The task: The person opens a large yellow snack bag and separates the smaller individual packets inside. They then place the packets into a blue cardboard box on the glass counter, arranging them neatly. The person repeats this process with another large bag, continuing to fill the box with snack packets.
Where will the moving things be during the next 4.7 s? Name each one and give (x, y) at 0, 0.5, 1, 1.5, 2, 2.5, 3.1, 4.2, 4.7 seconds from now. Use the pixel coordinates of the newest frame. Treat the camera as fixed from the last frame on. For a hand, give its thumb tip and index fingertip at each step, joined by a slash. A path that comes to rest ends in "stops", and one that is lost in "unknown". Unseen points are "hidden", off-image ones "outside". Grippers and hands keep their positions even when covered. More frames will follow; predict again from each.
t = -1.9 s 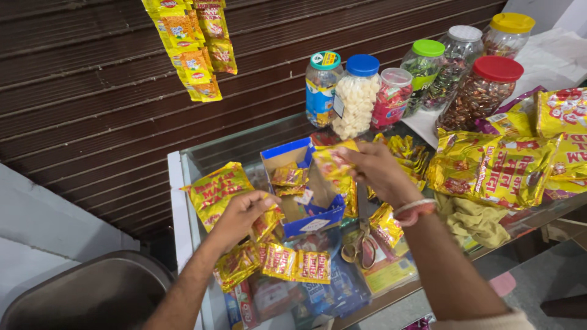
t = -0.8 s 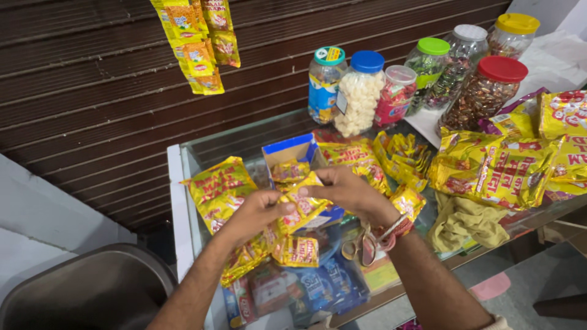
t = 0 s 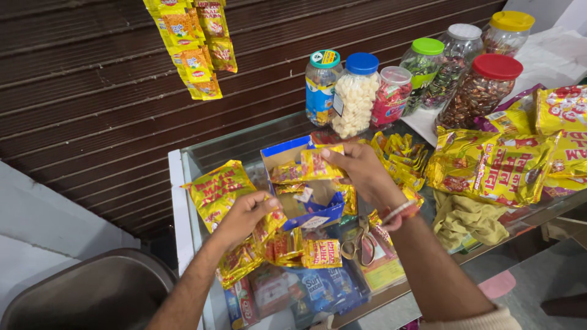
strip of yellow snack packets: (286, 244) (287, 243) (291, 223) (291, 229) (282, 243) (287, 251) (293, 232) (285, 243) (293, 247)
small yellow snack packet: hidden hidden hidden hidden hidden hidden hidden (344, 173) (287, 172)
left hand: (275, 202)/(281, 209) (284, 203)/(280, 191) (291, 206)/(296, 211) (296, 205)/(296, 214) (269, 197)/(267, 209) (284, 210)/(292, 211) (289, 204)/(291, 206) (279, 205)/(280, 214) (287, 211)/(287, 205)
right hand: (326, 154)/(322, 159) (292, 192)/(290, 192) (305, 192)/(303, 195) (310, 188)/(314, 199) (347, 168)/(346, 174) (308, 148)/(320, 154) (305, 195)/(298, 185) (343, 165)/(346, 173) (286, 164)/(302, 153)

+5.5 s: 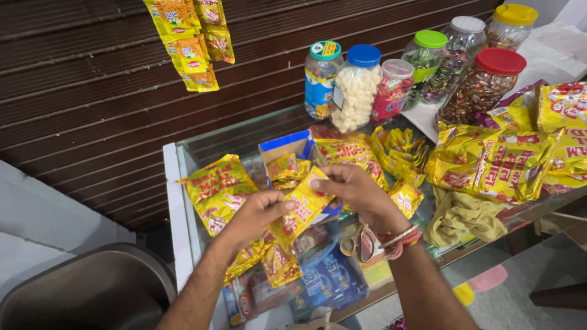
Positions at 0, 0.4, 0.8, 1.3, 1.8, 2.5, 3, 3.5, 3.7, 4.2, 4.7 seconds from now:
strip of yellow snack packets: (290, 223) (292, 226) (281, 240) (277, 253) (285, 234) (293, 225) (277, 238) (284, 245) (280, 240) (295, 216) (300, 217)
small yellow snack packet: hidden hidden (343, 177) (291, 166) hidden hidden hidden hidden hidden hidden hidden
small yellow snack packet: hidden hidden hidden hidden hidden hidden (340, 175) (289, 166) hidden hidden hidden
left hand: (293, 205)/(293, 212) (300, 204)/(293, 213) (283, 201)/(280, 207) (284, 213)/(294, 210) (288, 205)/(291, 204) (296, 211)/(295, 218) (280, 205)/(279, 211) (285, 212)/(285, 208) (280, 209)/(272, 198) (292, 214)/(295, 219) (295, 213)/(285, 226)
right hand: (316, 185)/(309, 183) (319, 181)/(315, 191) (350, 166)/(347, 175) (299, 149)/(308, 156) (297, 201)/(295, 199) (314, 182)/(312, 195) (350, 161)/(344, 173) (295, 149)/(306, 156) (282, 202)/(280, 208) (309, 193)/(303, 191) (306, 189)/(306, 201)

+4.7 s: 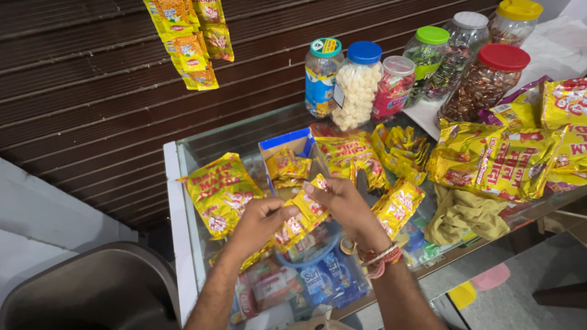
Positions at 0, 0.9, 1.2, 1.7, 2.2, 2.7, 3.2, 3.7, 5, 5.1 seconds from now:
strip of yellow snack packets: (300, 215) (261, 223) (264, 223) (267, 231) (283, 214) (294, 203) (277, 223) (291, 203) hidden hidden
blue cardboard box: (294, 169) (294, 169) (294, 169) (294, 169) (294, 169) (294, 169) (294, 169) (294, 169) (296, 184) (296, 184)
small yellow snack packet: hidden (318, 165) (307, 161) hidden hidden hidden hidden hidden hidden hidden
small yellow snack packet: hidden hidden hidden hidden hidden hidden (338, 175) (294, 201) (289, 172) hidden
left hand: (295, 211)/(286, 224) (264, 194)/(267, 196) (265, 206)/(260, 199) (277, 208)/(267, 195) (282, 212)/(287, 214) (292, 206)/(289, 211) (281, 202)/(282, 204) (266, 194)/(269, 189) (276, 189)/(269, 179) (283, 185)/(275, 169)
right hand: (307, 188)/(306, 200) (318, 161)/(323, 170) (310, 162)/(312, 165) (274, 214)/(269, 203) (297, 192)/(294, 195) (302, 186)/(298, 190) (339, 170)/(336, 173) (297, 203)/(294, 197) (304, 173)/(311, 168) (306, 177)/(313, 175)

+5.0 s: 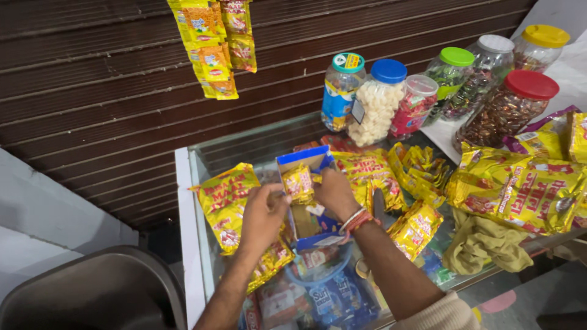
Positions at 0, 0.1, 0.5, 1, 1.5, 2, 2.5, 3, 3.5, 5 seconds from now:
large yellow snack bag with English lettering: (227, 202) (227, 202) (227, 202) (227, 202) (227, 202) (227, 202) (227, 202) (235, 209) (238, 200) (389, 177)
bunch of small yellow packets: (299, 183) (301, 184) (309, 183) (312, 187) (312, 187) (312, 188) (313, 186) (302, 184) (302, 184) (309, 180)
left hand: (288, 201)/(281, 191) (296, 198)/(289, 181) (296, 184)/(298, 169) (303, 185)/(310, 175) (312, 189)/(327, 177) (304, 184)/(320, 171) (307, 198)/(315, 167) (221, 216)/(190, 214) (233, 198)/(230, 188) (300, 184)/(303, 167)
right hand: (315, 184)/(322, 180) (316, 189)/(323, 187) (314, 186)/(312, 180) (313, 214)/(315, 214) (314, 208)/(316, 209) (314, 210)/(315, 211) (349, 183)/(349, 176) (359, 201)/(363, 191) (333, 206)/(335, 192) (401, 199)/(402, 194)

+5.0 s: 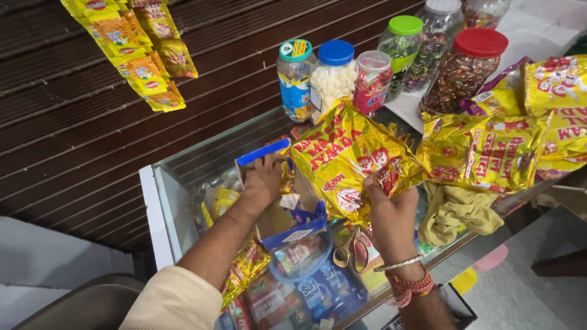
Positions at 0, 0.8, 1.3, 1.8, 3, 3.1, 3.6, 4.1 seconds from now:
large yellow snack bag with English lettering: (353, 160) (355, 167) (351, 168) (301, 177) (278, 193) (279, 193) (283, 198) (283, 198)
bunch of small yellow packets: (285, 174) hidden hidden (232, 165) (238, 165) (239, 166) (237, 168) (235, 170)
left hand: (277, 180)/(277, 162) (287, 191)/(285, 179) (288, 187)/(282, 177) (235, 158)/(237, 148) (242, 155)/(245, 154) (242, 155)/(244, 155) (240, 160)/(242, 158) (238, 163)/(238, 163)
right hand: (368, 180)/(369, 175) (372, 186)/(376, 178) (367, 185)/(373, 176) (314, 183)/(338, 157) (280, 231)/(276, 172) (280, 232)/(277, 173) (308, 158)/(313, 142) (337, 160)/(359, 152)

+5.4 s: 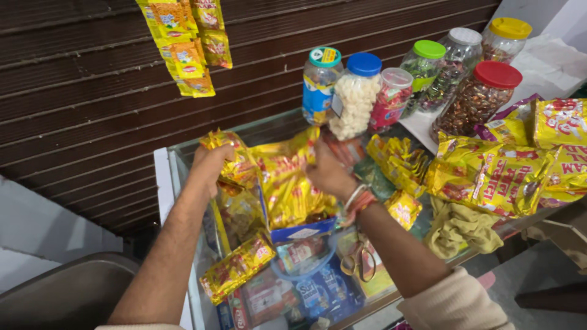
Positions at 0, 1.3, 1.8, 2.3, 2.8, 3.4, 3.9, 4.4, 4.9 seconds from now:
large yellow snack bag with Hindi lettering: (290, 179) (301, 199) stops
bunch of small yellow packets: (229, 159) (259, 162) (307, 164) (296, 163) (287, 161) (292, 163) stops
left hand: (230, 153)/(234, 140) (257, 158)/(262, 154) (291, 182)/(289, 147) (277, 196)/(268, 163) (267, 183)/(272, 160) (277, 185)/(279, 164) (270, 205)/(267, 187) (289, 198)/(284, 162) (290, 214)/(288, 192)
right hand: (303, 163)/(310, 141) (310, 183)/(310, 175) (353, 190)/(359, 181) (311, 183)/(308, 162) (305, 175)/(294, 154) (368, 191)/(383, 178) (370, 223)/(397, 208) (368, 223)/(395, 204) (365, 218)/(383, 205)

